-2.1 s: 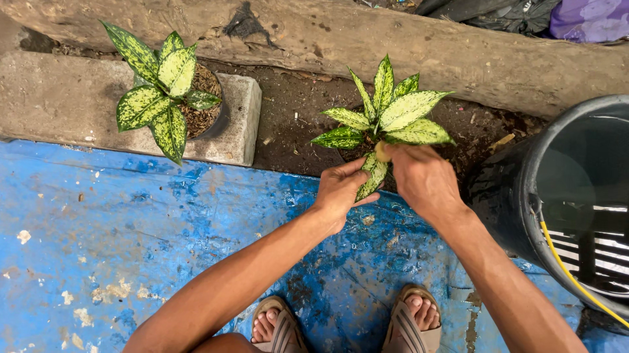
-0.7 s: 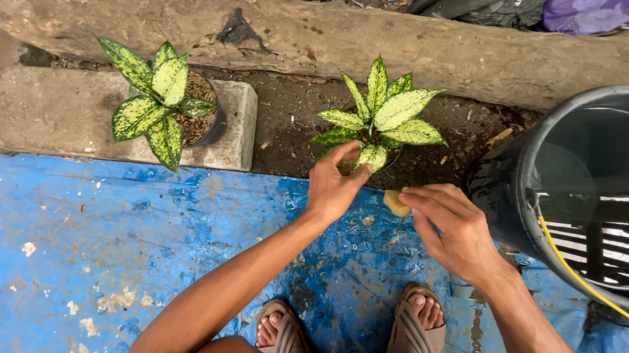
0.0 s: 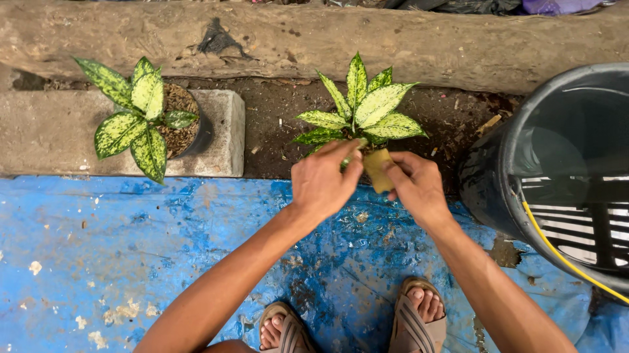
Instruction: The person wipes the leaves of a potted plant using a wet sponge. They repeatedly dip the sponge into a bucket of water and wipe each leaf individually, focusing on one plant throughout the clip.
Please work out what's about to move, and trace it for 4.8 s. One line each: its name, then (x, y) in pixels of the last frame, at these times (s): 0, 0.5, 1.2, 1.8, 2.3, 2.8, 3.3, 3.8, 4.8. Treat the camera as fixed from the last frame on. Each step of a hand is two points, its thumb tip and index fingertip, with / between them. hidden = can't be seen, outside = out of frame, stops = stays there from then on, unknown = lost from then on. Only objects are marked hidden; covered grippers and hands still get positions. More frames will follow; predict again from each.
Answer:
yellow sponge: (379, 170) (374, 145) (352, 147) (330, 176) (420, 203) (381, 227) (402, 239) (360, 269) (394, 168)
left hand: (356, 160)/(354, 145) (335, 145)/(344, 150) (339, 152)/(356, 155) (317, 140)/(339, 161) (349, 189)/(344, 173) (374, 238)/(384, 217) (337, 200)/(367, 209) (312, 193)/(367, 201) (327, 167)/(319, 151)
right hand: (387, 164)/(384, 158) (374, 153)/(373, 135) (365, 161)/(363, 140) (340, 195)/(334, 174) (435, 202)/(421, 189) (394, 225)/(392, 210) (416, 239)/(403, 228) (375, 262)/(357, 247) (404, 162)/(395, 155)

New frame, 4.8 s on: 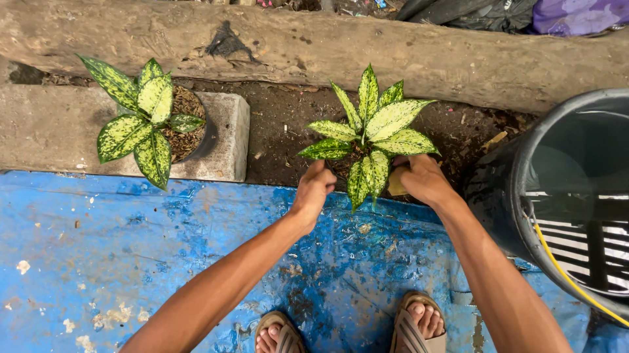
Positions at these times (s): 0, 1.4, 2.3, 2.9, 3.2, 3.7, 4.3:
yellow sponge: (398, 181) (394, 242) (396, 245) (400, 248) (406, 248) (406, 240) (405, 167)
left hand: (332, 177)/(324, 160) (353, 171)/(352, 152) (354, 174)/(356, 159) (302, 178)/(302, 173) (298, 185)/(300, 182) (338, 186)/(343, 191) (354, 195)/(365, 195)
right hand: (408, 176)/(399, 168) (398, 232)/(396, 197) (400, 235)/(397, 201) (405, 239)/(402, 205) (411, 243)/(406, 206) (413, 252)/(395, 224) (408, 176)/(401, 166)

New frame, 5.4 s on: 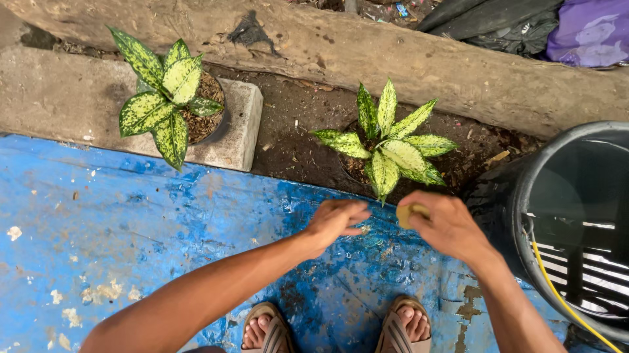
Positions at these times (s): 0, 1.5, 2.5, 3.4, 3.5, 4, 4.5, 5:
yellow sponge: (408, 216) (362, 181) (402, 230) (382, 171) (391, 168) (390, 170) (406, 199) (423, 231)
left hand: (359, 202)/(364, 200) (352, 169)/(371, 175) (355, 196)/(369, 179) (375, 147)/(370, 160) (376, 145)/(370, 157) (381, 158)/(374, 177) (403, 157)/(391, 195) (367, 161)/(362, 161)
right hand: (412, 217)/(403, 204) (387, 194)/(381, 191) (410, 229)/(404, 221) (392, 173)/(391, 155) (396, 172)/(398, 153) (395, 172)/(392, 159) (393, 194)/(379, 182) (440, 228)/(428, 216)

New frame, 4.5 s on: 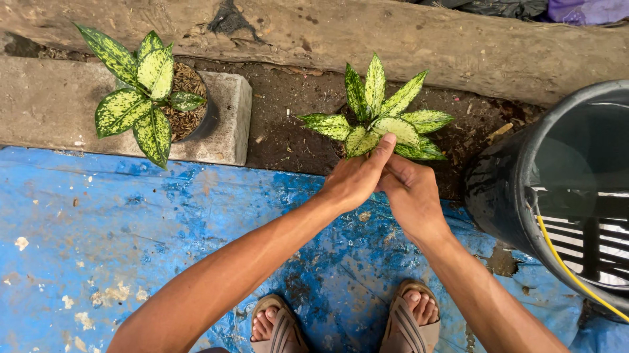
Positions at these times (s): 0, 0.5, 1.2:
yellow sponge: (397, 181) (416, 212) (359, 150)
left hand: (388, 138)/(382, 179) (351, 144)/(350, 146) (364, 172)/(372, 146)
right hand: (382, 176)/(367, 165) (433, 207)/(421, 196) (381, 164)/(370, 146)

